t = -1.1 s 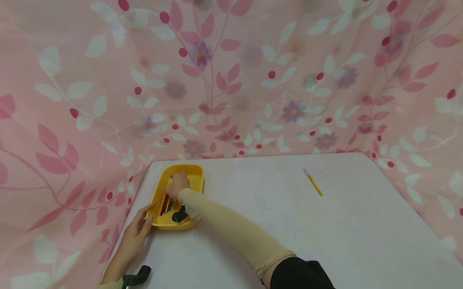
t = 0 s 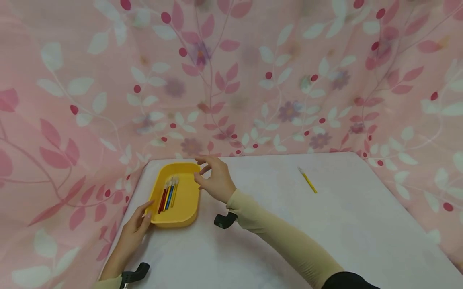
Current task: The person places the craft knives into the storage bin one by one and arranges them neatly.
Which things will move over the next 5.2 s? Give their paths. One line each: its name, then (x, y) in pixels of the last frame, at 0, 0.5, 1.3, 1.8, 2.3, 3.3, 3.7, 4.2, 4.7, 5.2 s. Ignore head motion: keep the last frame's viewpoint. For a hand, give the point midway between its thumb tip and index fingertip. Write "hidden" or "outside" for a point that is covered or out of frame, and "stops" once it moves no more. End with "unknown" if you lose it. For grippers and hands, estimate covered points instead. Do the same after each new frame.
right hand: (192, 167) (231, 160) (280, 158) (296, 167) (306, 170) (306, 173) (304, 174) stops

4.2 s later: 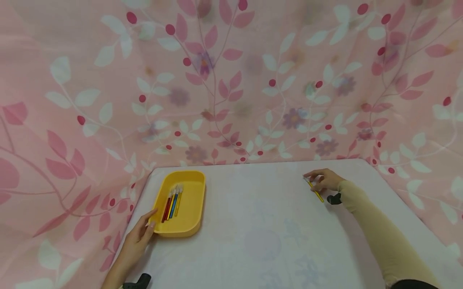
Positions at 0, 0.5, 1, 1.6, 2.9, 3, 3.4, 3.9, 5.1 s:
yellow craft knife with clear cap: (315, 189) (314, 189) (314, 188) (312, 188) (258, 182) (253, 182) (225, 185) (198, 188) (178, 205)
right hand: (308, 184) (308, 184) (308, 184) (305, 182) (249, 174) (243, 175) (214, 177) (190, 177) (169, 188)

